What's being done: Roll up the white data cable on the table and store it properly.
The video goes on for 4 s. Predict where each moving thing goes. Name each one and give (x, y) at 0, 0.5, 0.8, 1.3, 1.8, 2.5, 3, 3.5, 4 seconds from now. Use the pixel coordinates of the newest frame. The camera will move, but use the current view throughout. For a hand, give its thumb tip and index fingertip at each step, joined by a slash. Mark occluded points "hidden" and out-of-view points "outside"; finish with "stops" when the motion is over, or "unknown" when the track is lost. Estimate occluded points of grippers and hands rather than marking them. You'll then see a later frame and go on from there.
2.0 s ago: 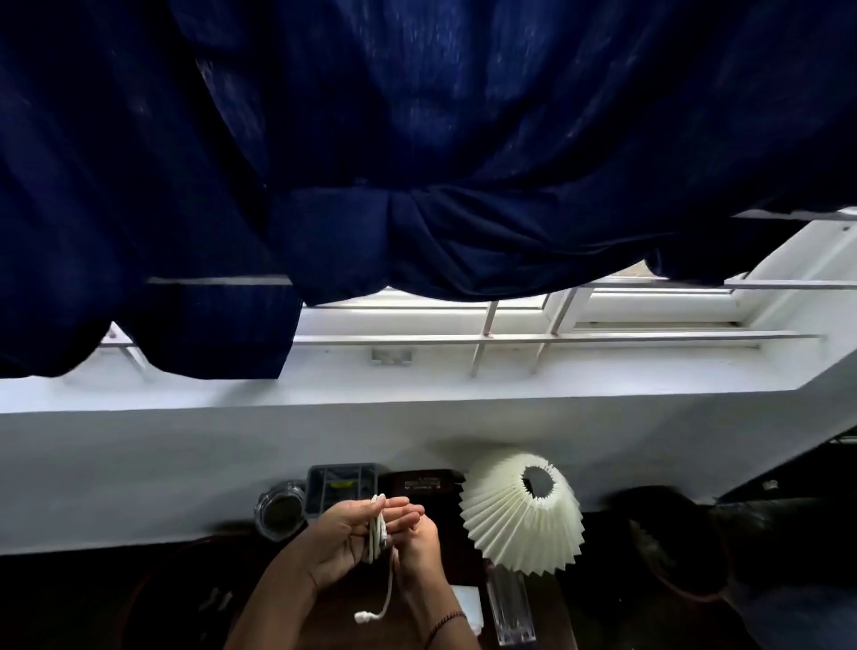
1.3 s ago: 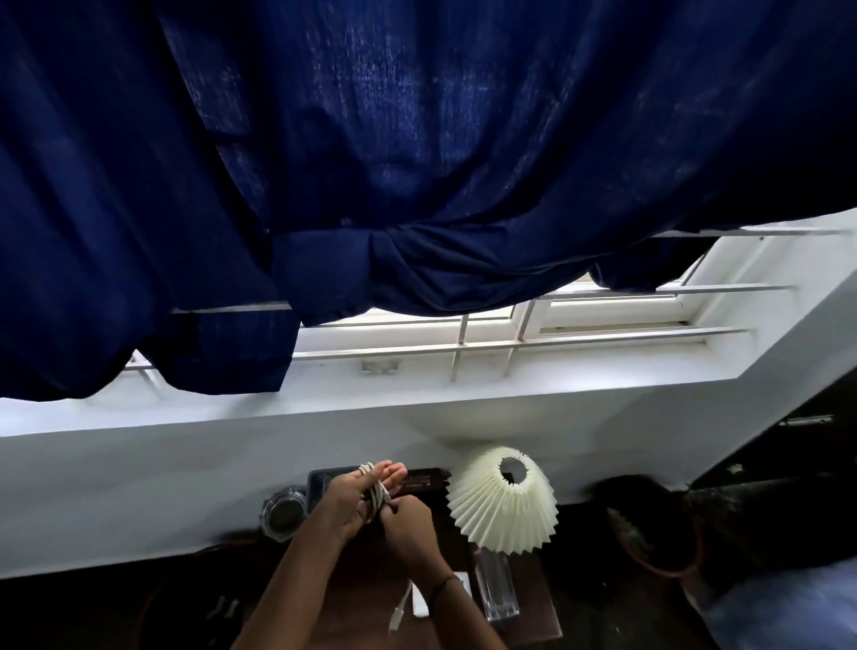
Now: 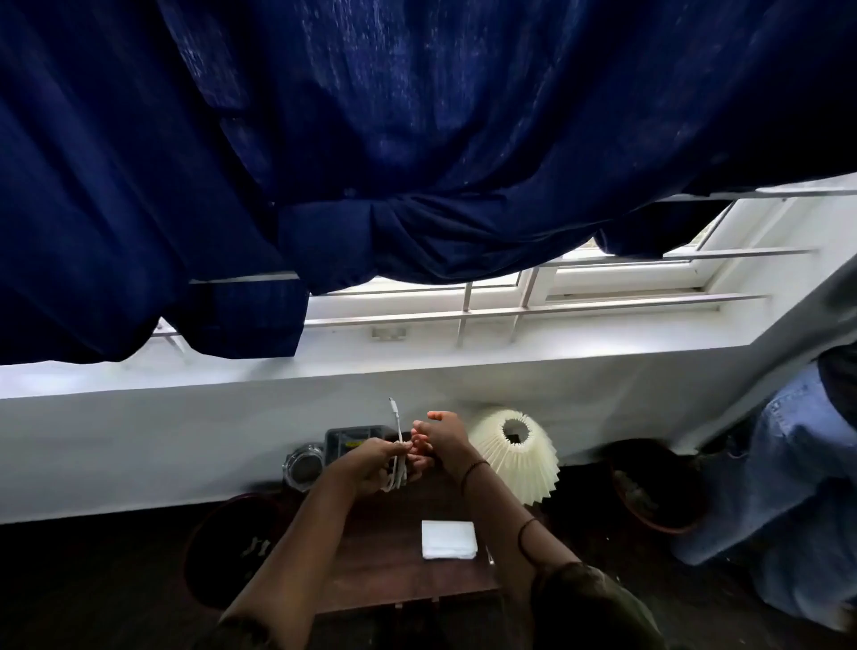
white data cable: (398, 466) (392, 475) (392, 463) (394, 449) (390, 452) (399, 416) (401, 426) (385, 431) (386, 429)
left hand: (411, 448)/(421, 455) (402, 460)/(412, 464) (398, 441)/(403, 450) (393, 413)/(391, 435) (396, 417)/(391, 440) (385, 390)/(389, 418) (391, 392)/(389, 432) (394, 412)/(381, 422) (378, 401)/(394, 420)
right hand: (418, 430)/(422, 417) (404, 453)/(390, 436) (400, 441)/(394, 438) (404, 426)/(390, 440) (398, 438)/(390, 444) (398, 420)/(398, 414) (406, 418)/(403, 428) (396, 420)/(398, 433) (397, 420)/(406, 408)

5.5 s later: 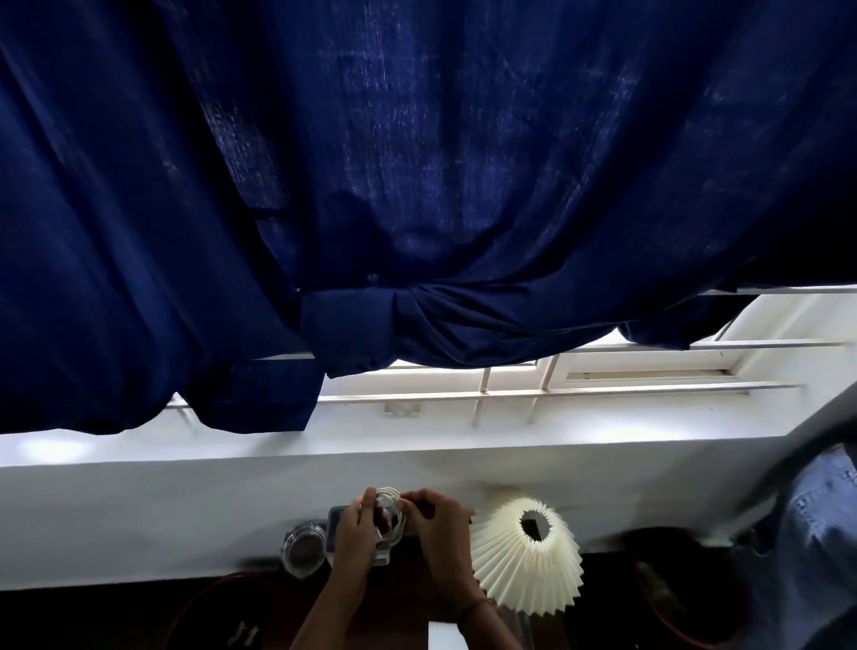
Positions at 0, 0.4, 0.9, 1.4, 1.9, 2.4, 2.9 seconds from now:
white data cable: (390, 517) (393, 511) (396, 520) (397, 528) (406, 532) (415, 535) (412, 553)
left hand: (373, 491)/(386, 505) (375, 485)/(396, 491) (384, 491)/(388, 480) (383, 498)/(394, 508) (402, 514)/(416, 496) (406, 511)/(414, 498) (404, 529)/(410, 521)
right hand: (402, 499)/(401, 494) (397, 489)/(402, 491) (408, 490)/(408, 495) (393, 501)/(396, 500) (407, 502)/(410, 503) (420, 495)/(419, 502) (415, 506)/(411, 515)

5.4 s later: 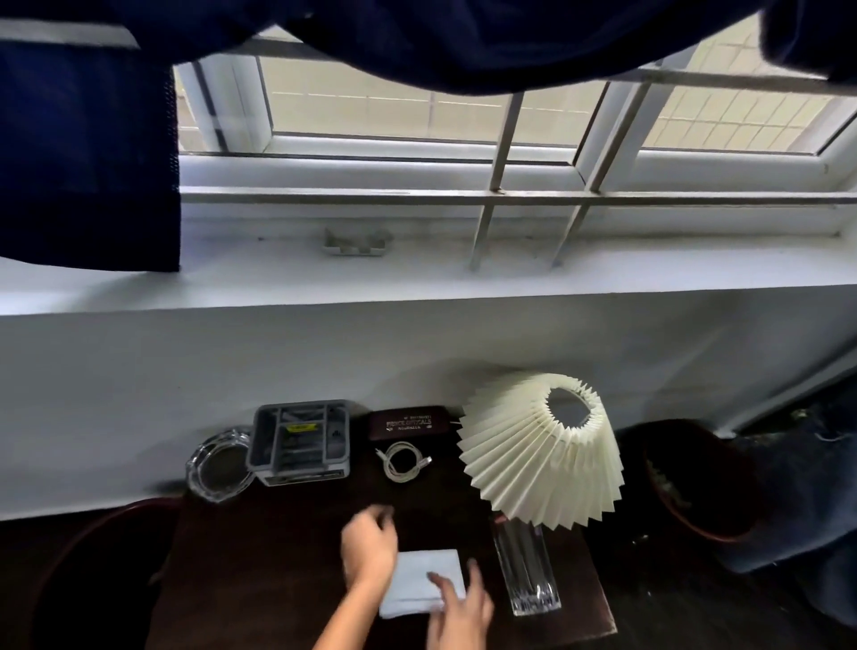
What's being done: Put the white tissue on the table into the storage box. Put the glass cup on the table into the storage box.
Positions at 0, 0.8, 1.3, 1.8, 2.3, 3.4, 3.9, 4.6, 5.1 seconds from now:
folded white tissue: (422, 582) (353, 488) (314, 413) (323, 416) (343, 418) stops
tall clear glass cup: (526, 567) (526, 567) (526, 567) (526, 567) (526, 567) (454, 573) (271, 548) (188, 452) (207, 439)
left hand: (384, 518)/(388, 509) (357, 507)/(359, 477) (308, 423)/(311, 416) (320, 424)/(320, 431) (383, 504)/(365, 476) (454, 540)/(431, 552) (245, 551)/(250, 547) (190, 464)/(189, 468) (198, 462)/(195, 454)
right hand: (404, 581)/(427, 547) (369, 492)/(355, 486) (346, 474)/(337, 456) (365, 493)/(356, 473) (466, 533)/(463, 514) (482, 607)/(473, 565) (307, 592)/(304, 548) (190, 475)/(193, 443) (209, 455)/(205, 463)

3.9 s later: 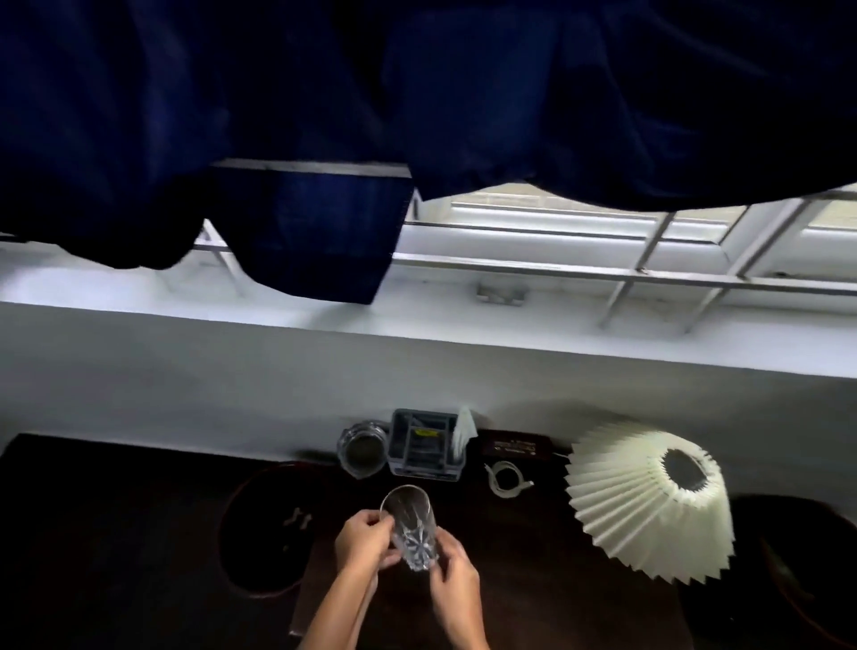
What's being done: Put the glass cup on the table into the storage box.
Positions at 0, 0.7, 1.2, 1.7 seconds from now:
tall clear glass cup: (411, 527) (357, 439) (364, 430) (359, 431)
left hand: (389, 523)/(390, 521) (350, 446)/(346, 448) (351, 445)/(347, 438) (345, 441)/(340, 449)
right hand: (434, 568)/(431, 533) (361, 457)/(360, 432) (368, 444)/(362, 448) (381, 455)/(379, 429)

